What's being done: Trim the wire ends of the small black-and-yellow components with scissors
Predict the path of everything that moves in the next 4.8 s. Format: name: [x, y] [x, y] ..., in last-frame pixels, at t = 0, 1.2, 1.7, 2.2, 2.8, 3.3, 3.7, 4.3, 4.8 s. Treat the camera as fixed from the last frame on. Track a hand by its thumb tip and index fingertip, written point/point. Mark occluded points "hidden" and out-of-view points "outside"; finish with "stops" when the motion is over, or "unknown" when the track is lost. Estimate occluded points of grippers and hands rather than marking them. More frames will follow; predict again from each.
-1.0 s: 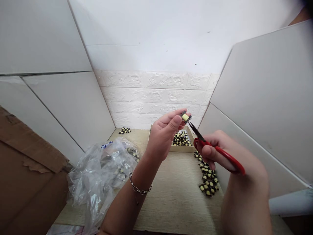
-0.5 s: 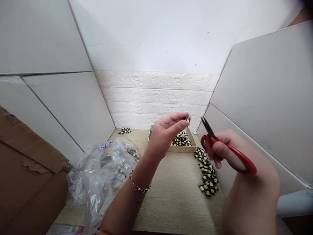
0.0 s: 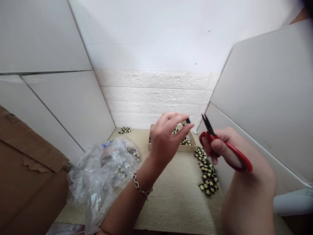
red-handled scissors: [220, 143] [241, 141] [245, 138] [245, 137] [246, 139] [245, 139] [245, 137] [210, 121] [208, 128]
small black-and-yellow component: [186, 121] [171, 124] hidden hidden hidden hidden hidden hidden hidden
small black-and-yellow component: hidden hidden hidden hidden hidden hidden hidden [180, 123] [186, 126]
left hand: [192, 124]/[191, 116] [175, 125]/[174, 123] [190, 140]/[193, 138] [204, 150]/[203, 153] [206, 150]/[204, 155] [208, 151]/[205, 155] unknown
right hand: [216, 145]/[215, 155] [221, 137]/[229, 154] [226, 133]/[235, 150] [228, 135]/[233, 149] [228, 136]/[234, 150] [225, 136]/[232, 149] [228, 131]/[232, 147] [190, 121]/[185, 119] [187, 127]/[188, 129]

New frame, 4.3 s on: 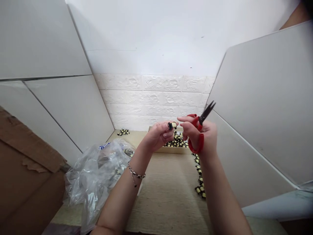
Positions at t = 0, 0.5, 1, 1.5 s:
red-handled scissors: [199, 124] [197, 130] [199, 134] [195, 136]
small black-and-yellow component: [172, 125] [177, 128] [182, 124] [178, 124]
left hand: [169, 123]/[175, 128] [173, 125]/[179, 131] [179, 126]/[188, 136] [172, 122]/[186, 129]
right hand: [180, 123]/[176, 122] [178, 130]/[179, 132] [182, 127]/[184, 126] [177, 131]/[180, 126]

